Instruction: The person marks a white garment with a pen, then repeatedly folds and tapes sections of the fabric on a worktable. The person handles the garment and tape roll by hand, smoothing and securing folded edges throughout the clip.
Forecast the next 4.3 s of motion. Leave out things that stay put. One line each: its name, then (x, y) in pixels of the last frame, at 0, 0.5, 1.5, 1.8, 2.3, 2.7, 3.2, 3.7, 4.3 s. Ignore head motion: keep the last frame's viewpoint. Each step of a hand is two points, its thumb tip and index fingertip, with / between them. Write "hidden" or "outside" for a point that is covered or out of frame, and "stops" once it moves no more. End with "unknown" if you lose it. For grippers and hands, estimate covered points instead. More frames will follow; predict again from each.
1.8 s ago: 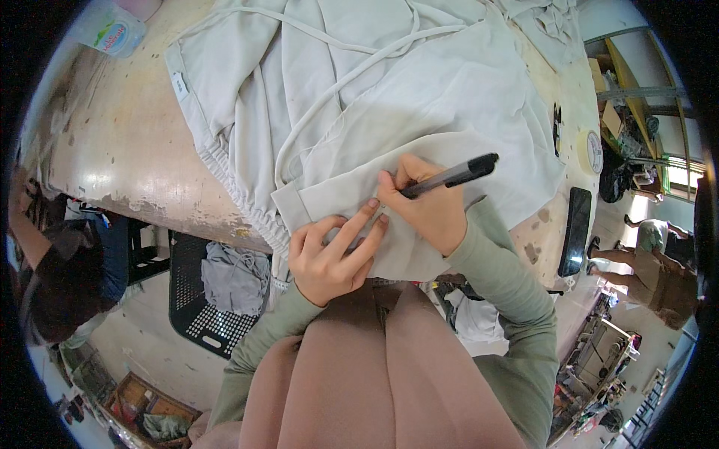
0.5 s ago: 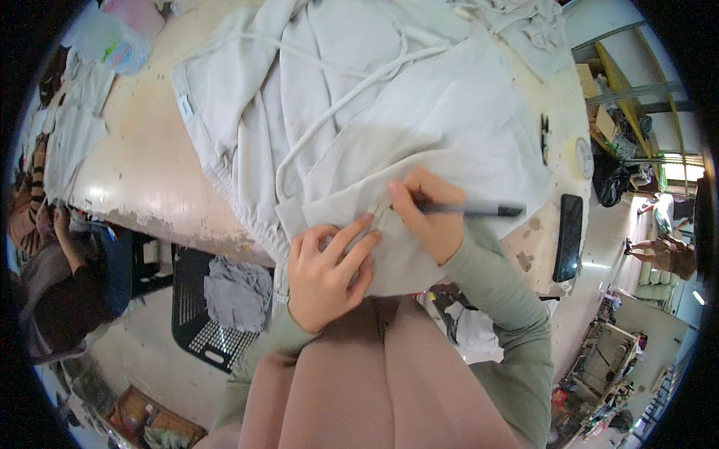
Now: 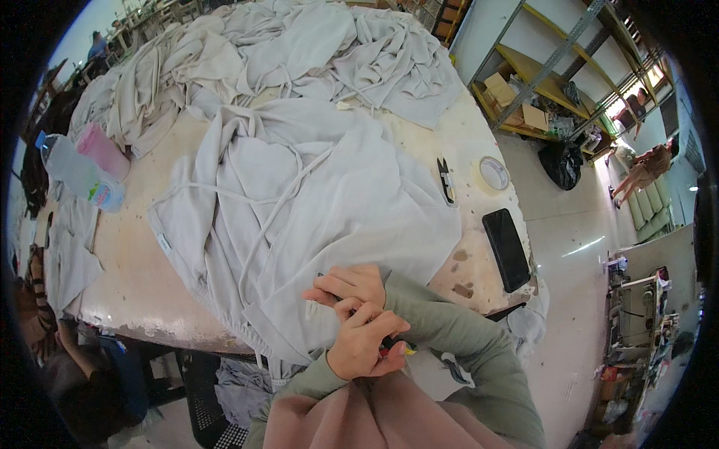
black marker pen: (326, 277) (444, 181) (426, 177) stops
white garment with drawstrings: (309, 219) (287, 223) (504, 363) (608, 374) (505, 323) (500, 333) (532, 323) stops
white garment with elastic waistband: hidden hidden hidden hidden hidden hidden (313, 37) (323, 92) (327, 234)
left hand: (408, 350)/(408, 320) (252, 299)/(240, 280) (300, 180)/(306, 169) (283, 121)/(269, 109) (224, 96)/(229, 89) unknown
right hand: (309, 292)/(336, 296) (454, 166)/(449, 146) (558, 348)/(557, 314) (634, 339)/(644, 328) (509, 325)/(518, 313) (526, 319)/(530, 314) (415, 232)/(410, 219) (399, 160)/(385, 152) (353, 387)/(359, 356)

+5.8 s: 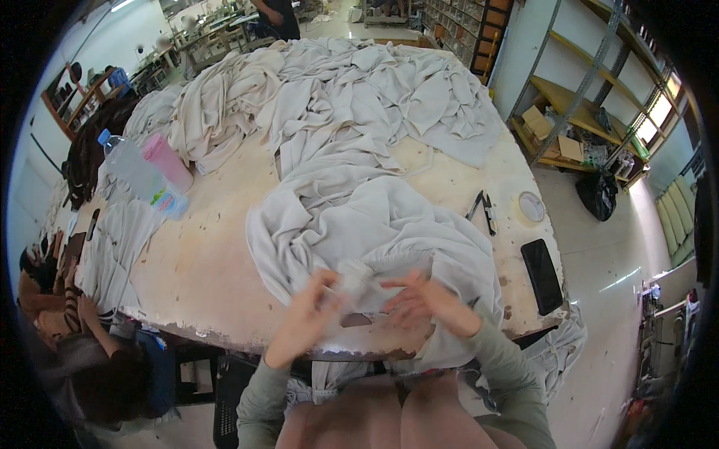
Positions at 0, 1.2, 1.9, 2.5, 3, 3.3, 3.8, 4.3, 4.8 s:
white garment with elastic waistband: (371, 236) (401, 230) (391, 310) (390, 193) (381, 234) (376, 237) (353, 246) (366, 273) (416, 267)
left hand: (346, 296)/(347, 288) (153, 265)/(144, 235) (155, 275)/(159, 252) (219, 259)/(229, 240) (236, 314)/(236, 310) (238, 317)/(228, 304) (234, 317)/(230, 314) (195, 331)/(193, 337) (201, 327)/(196, 321)
right hand: (403, 292)/(388, 292) (609, 202)/(616, 184) (629, 221)/(626, 212) (539, 258)/(540, 243) (535, 311)/(532, 300) (539, 311)/(538, 300) (572, 297)/(572, 290) (588, 307)/(591, 295) (574, 314)/(574, 306)

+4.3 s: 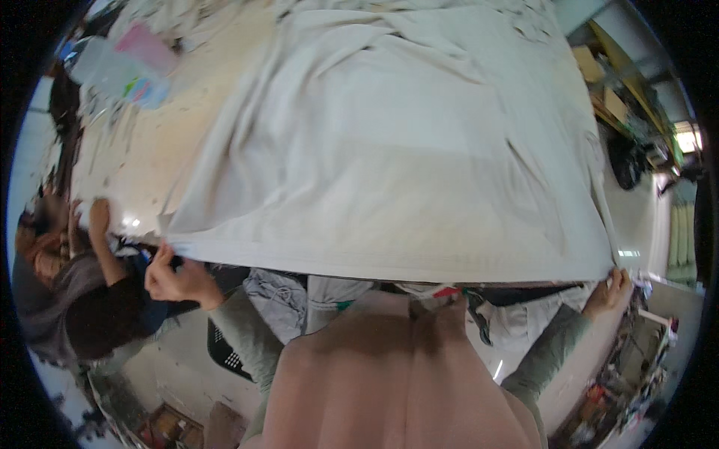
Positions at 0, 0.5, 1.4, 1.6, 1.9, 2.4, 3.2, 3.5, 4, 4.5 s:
white garment with elastic waistband: (393, 163) (459, 168) (467, 171) (460, 171) (435, 164) (411, 159) (434, 159) (430, 169) (433, 171) (404, 173)
black smartphone: (601, 215) (601, 215) (601, 215) (601, 215) (601, 215) (601, 215) (601, 215) (601, 215) (601, 215) (545, 308)
left hand: (171, 241)/(169, 250) (181, 233)/(174, 226) (205, 188)/(202, 198) (206, 187)/(206, 196) (221, 191)/(218, 202) (211, 185)/(214, 176) (211, 184)/(215, 180) (235, 180)/(227, 168) (478, 317)/(496, 298) (487, 331)/(496, 320)
right hand: (609, 278)/(616, 267) (598, 279)/(603, 273) (611, 228)/(606, 226) (609, 228)/(604, 226) (607, 224)/(605, 225) (608, 221)/(605, 222) (590, 216)/(601, 215) (578, 217)/(596, 212) (576, 233)/(590, 234) (531, 311)/(535, 295)

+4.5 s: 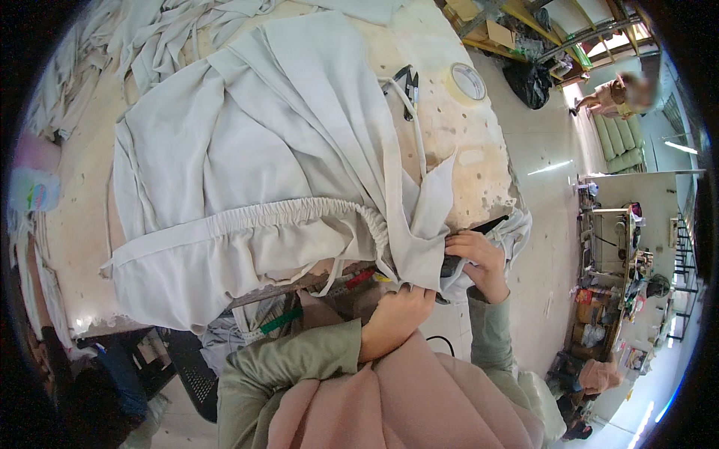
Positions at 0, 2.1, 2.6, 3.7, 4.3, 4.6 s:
white garment with elastic waistband: (270, 180) (279, 181) (278, 172) (283, 109) (263, 146) (261, 148)
left hand: (418, 301)/(422, 286) (402, 250)/(418, 233) (406, 231)/(418, 205) (68, 200)/(49, 188) (118, 264)/(113, 267) (100, 241)/(93, 239)
right hand: (457, 263)/(451, 247) (426, 267)/(440, 257) (422, 249)/(431, 241) (555, 121)/(551, 114) (412, 83)/(408, 70) (470, 98)/(457, 115)

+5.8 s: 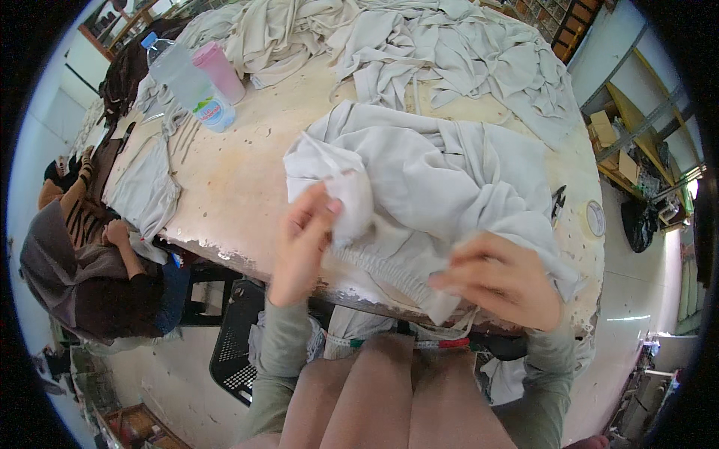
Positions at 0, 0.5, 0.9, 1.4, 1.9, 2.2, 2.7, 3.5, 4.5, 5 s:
white garment with elastic waistband: (427, 196) (430, 194) (410, 198) (389, 180) (398, 186) (417, 185) (402, 98) (420, 143) (385, 165) (393, 171)
left hand: (328, 200)/(332, 180) (393, 247)/(391, 227) (261, 222)/(265, 198) (82, 197)/(76, 184) (331, 183)/(330, 178) (329, 146)/(327, 141) (243, 90)/(248, 73) (257, 209)/(263, 195) (413, 264)/(430, 247) (318, 220)/(322, 208)
right hand: (463, 290)/(450, 275) (413, 233)/(404, 210) (519, 196)/(509, 183) (602, 237)/(589, 236) (507, 180)/(513, 164) (548, 183)/(550, 165) (610, 225)/(605, 222) (585, 290)/(589, 278) (520, 283)/(540, 252) (518, 254)/(511, 237)

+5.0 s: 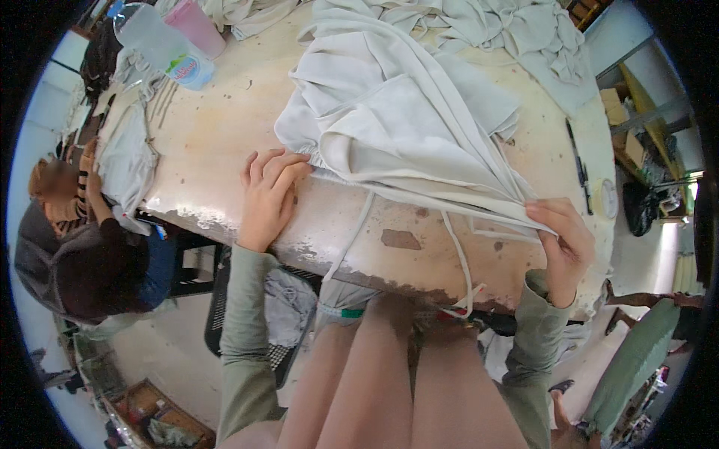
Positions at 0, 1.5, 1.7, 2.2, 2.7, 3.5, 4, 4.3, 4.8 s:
white garment with elastic waistband: (393, 123) (355, 194) (336, 187) (354, 150) (370, 140) (374, 147) (358, 145) (367, 137) (377, 127)
left hand: (304, 181)/(309, 166) (261, 339)/(240, 310) (194, 278)/(180, 246) (214, 223)/(246, 204) (148, 130)/(189, 105) (125, 152)/(145, 127) (174, 156)/(184, 150) (216, 141)/(198, 129) (477, 166)/(475, 157)
right hand: (534, 231)/(529, 212) (481, 144)/(479, 128) (554, 259)/(545, 247) (299, 225)/(285, 206) (431, 239)/(422, 229) (508, 218)/(499, 210) (503, 181)/(495, 175) (517, 155)/(512, 150) (506, 164)/(505, 155)

